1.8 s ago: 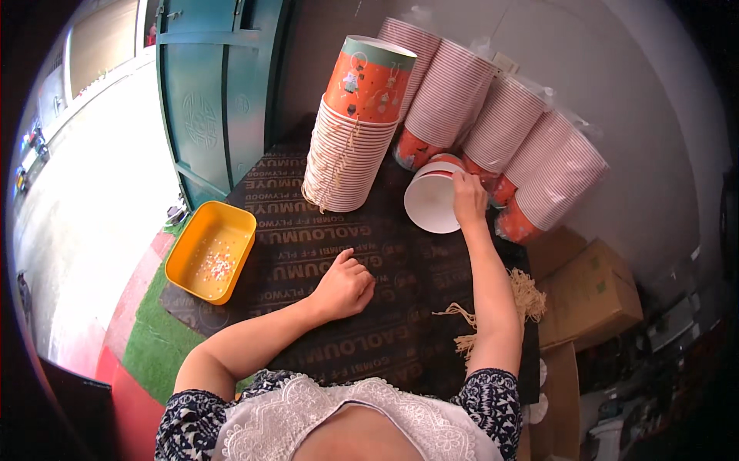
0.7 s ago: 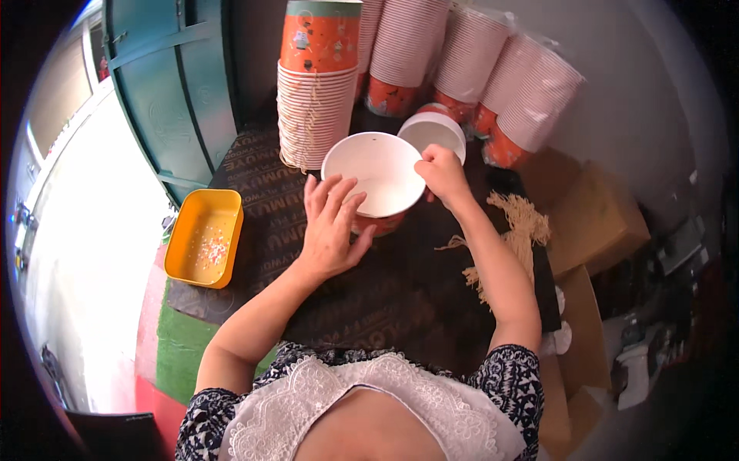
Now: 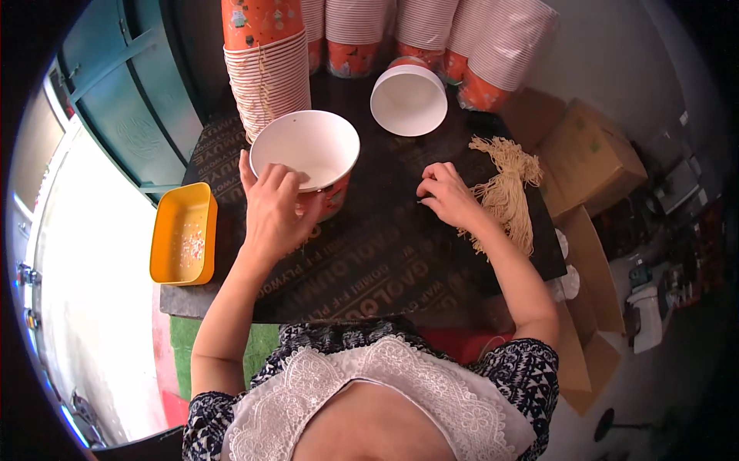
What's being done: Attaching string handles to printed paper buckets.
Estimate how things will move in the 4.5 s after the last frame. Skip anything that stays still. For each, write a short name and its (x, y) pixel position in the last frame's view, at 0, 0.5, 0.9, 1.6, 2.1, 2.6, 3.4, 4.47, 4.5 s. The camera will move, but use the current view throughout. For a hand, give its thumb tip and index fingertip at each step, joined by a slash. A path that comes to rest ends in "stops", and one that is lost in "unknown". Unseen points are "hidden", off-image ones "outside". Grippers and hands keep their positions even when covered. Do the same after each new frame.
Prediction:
orange printed paper bucket: (308, 163) (306, 165) (306, 165) (306, 165) (306, 165) (306, 165) (309, 184) (304, 179) (304, 179)
single beige string: (431, 199) (433, 203) (425, 224) (421, 237) (416, 232) (413, 236) (431, 228) (420, 230) (420, 231)
left hand: (315, 196)/(303, 181) (325, 249)/(325, 245) (336, 242)/(333, 251) (328, 240)/(325, 257) (324, 241)/(325, 236) (327, 239)/(316, 244) (297, 222)/(298, 213) (304, 202)/(316, 182) (309, 205)/(324, 182)
right hand: (425, 201)/(423, 194) (373, 218)/(377, 217) (351, 228)/(342, 207) (340, 255)/(345, 255) (337, 248)/(343, 253) (335, 248)/(340, 252) (358, 226)/(364, 234) (345, 219)/(354, 225) (345, 219)/(353, 224)

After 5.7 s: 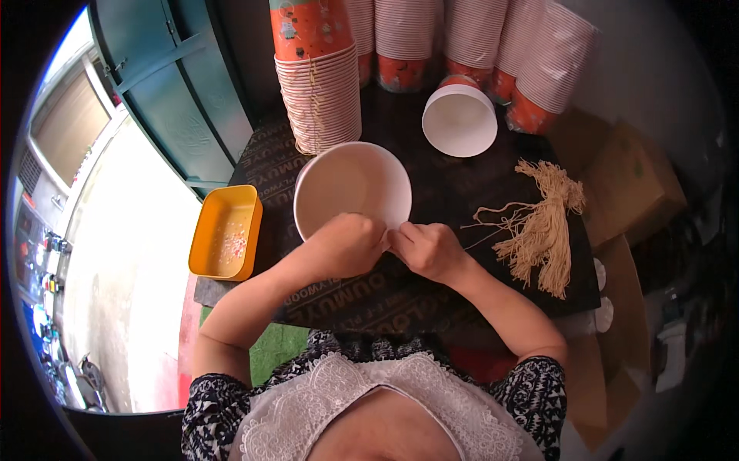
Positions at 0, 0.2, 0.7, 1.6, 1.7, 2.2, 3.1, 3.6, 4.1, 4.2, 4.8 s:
orange printed paper bucket: (352, 191) (352, 181) (363, 165) (347, 173) (348, 173) (348, 173) (350, 171) (352, 169) stops
single beige string: (473, 244) (475, 241) (479, 241) (476, 240) (477, 238) (471, 242) (464, 228) (456, 228) (458, 230) (458, 231) (455, 222)
left hand: (375, 242)/(369, 239) (379, 228)/(371, 228) (389, 207)/(386, 206) (383, 206)/(382, 210) (384, 204)/(383, 207) (383, 204)/(382, 210) (384, 212)/(380, 209) stops
right hand: (395, 241)/(400, 239) (394, 229)/(395, 227) (400, 213)/(397, 207) (397, 208)/(390, 195) (398, 204)/(393, 192) (397, 211)/(396, 202) (403, 209)/(400, 210) (396, 211)/(390, 201) (393, 216)/(395, 212) (394, 217)/(394, 213) (399, 205)/(394, 194)

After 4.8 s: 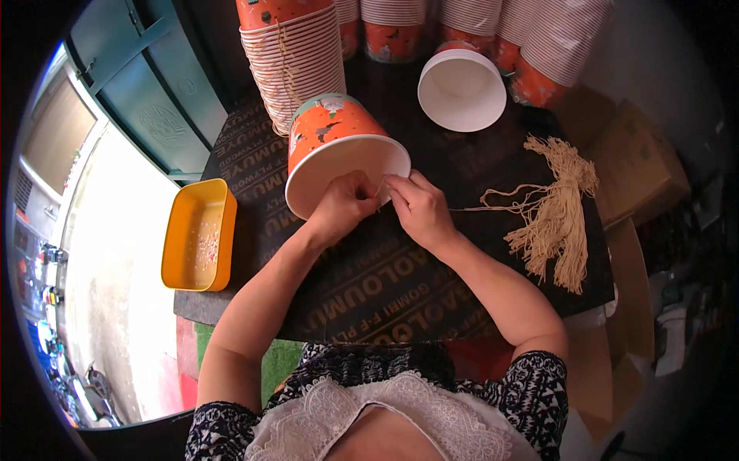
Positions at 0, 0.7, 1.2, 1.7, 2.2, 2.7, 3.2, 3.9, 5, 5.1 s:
left hand: (378, 204)/(371, 200) (370, 195)/(371, 189) (374, 196)/(373, 189) (376, 195)/(373, 191) (372, 187)/(371, 184) (373, 185)/(370, 191) (376, 197)/(371, 192) (383, 210)/(382, 202) (388, 193)/(384, 191) (388, 192)/(384, 191)
right hand: (394, 191)/(387, 178) (393, 192)/(387, 174) (392, 194)/(385, 181) (389, 199)/(390, 190) (393, 213)/(392, 206) (395, 213)/(392, 207) (394, 213)/(393, 206) (392, 201)/(396, 205) (400, 197)/(406, 187) (397, 199)/(403, 191)

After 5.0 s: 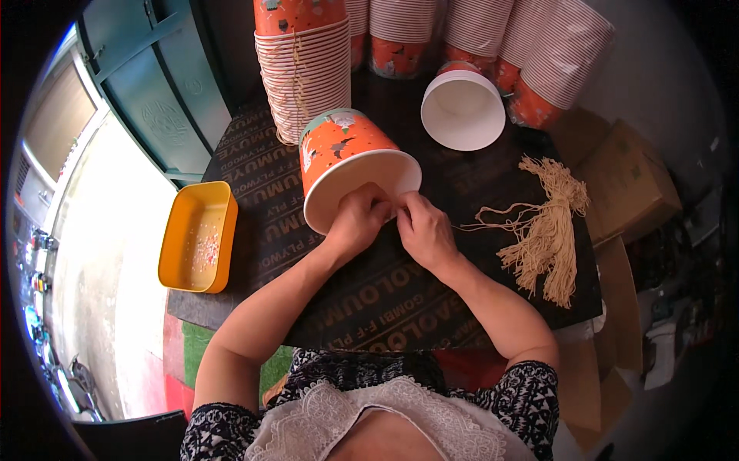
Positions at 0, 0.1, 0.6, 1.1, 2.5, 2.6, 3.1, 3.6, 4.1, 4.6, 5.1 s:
left hand: (388, 206)/(383, 204) (388, 205)/(383, 204) (380, 203)/(387, 200) (381, 215)/(381, 211) (378, 215)/(378, 211) (378, 214)/(378, 210) (376, 217)/(379, 210) (376, 215)/(380, 209) (370, 210)/(368, 209) (367, 207)/(365, 198) (369, 203)/(366, 194)
right hand: (399, 211)/(406, 201) (397, 212)/(403, 205) (398, 209)/(399, 205) (397, 208)/(399, 206) (392, 213)/(393, 208) (392, 213)/(392, 209) (391, 209)/(393, 211) (389, 213)/(391, 212) (399, 224)/(395, 221) (401, 226)/(395, 227) (396, 196)/(410, 206)

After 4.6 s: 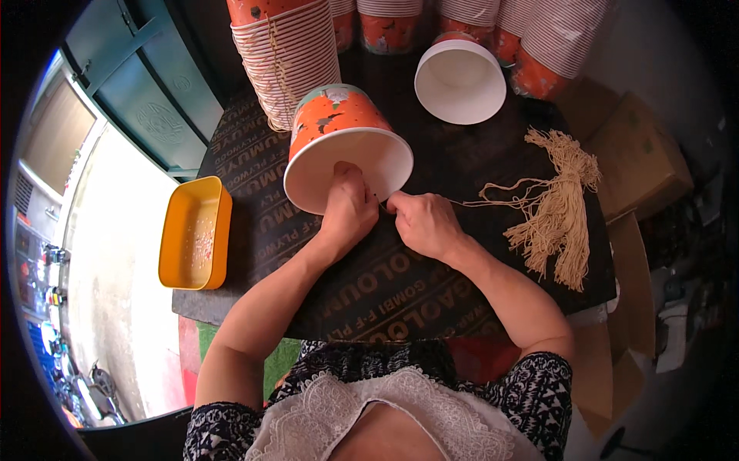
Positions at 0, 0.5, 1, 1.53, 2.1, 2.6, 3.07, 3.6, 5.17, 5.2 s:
orange printed paper bucket: (345, 145) (350, 141) (362, 178) (352, 207) (245, 190) (286, 214) (288, 215) (270, 216) (317, 218) (318, 217)
single beige string: (458, 203) (469, 201) (504, 219) (437, 246) (365, 273) (323, 304) (363, 299) (332, 310) (358, 334) (359, 333)
left hand: (364, 190)/(361, 181) (367, 186)/(362, 177) (339, 213)/(292, 197) (328, 248)/(345, 259) (284, 248)/(322, 240) (310, 274)/(337, 277) (310, 277)/(341, 279) (307, 281)/(343, 263) (330, 281)/(368, 279) (329, 281)/(366, 279)
right hand: (401, 208)/(395, 209) (393, 177)/(411, 186) (413, 144)/(416, 149) (347, 235)/(329, 210) (412, 274)/(407, 270) (446, 244)/(435, 224) (440, 251)/(432, 235) (410, 282)/(405, 276) (385, 301)/(393, 305) (385, 300)/(393, 304)

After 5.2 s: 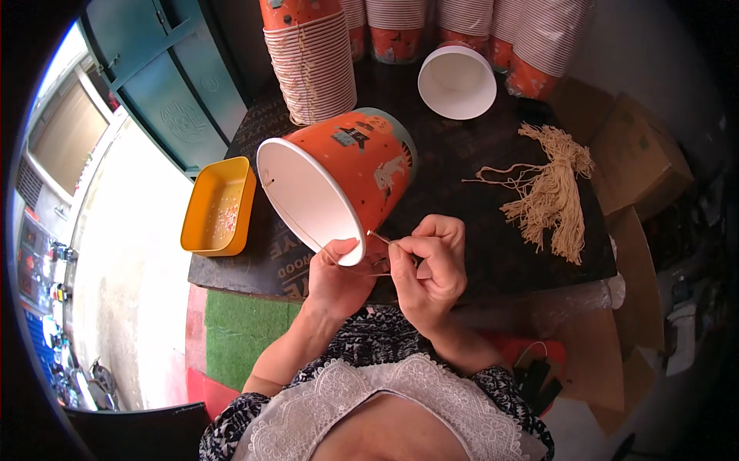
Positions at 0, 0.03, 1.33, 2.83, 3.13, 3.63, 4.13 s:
orange printed paper bucket: (335, 180) (335, 180) (338, 181) (309, 169) (321, 158) (323, 163) (325, 155)
single beige string: (367, 274) (367, 274) (367, 273) (355, 247) (359, 236) (350, 229) (362, 227)
left hand: (343, 237)/(377, 236) (342, 237)/(375, 236) (352, 238)/(377, 233) (324, 217)/(329, 202) (327, 200)/(335, 193) (360, 210)/(366, 229) (354, 176)/(354, 172)
right hand: (391, 245)/(398, 244) (392, 245)/(399, 243) (390, 248)/(397, 247) (379, 199)/(375, 198) (375, 179)/(374, 193) (371, 177)/(371, 189) (367, 182)/(369, 193)

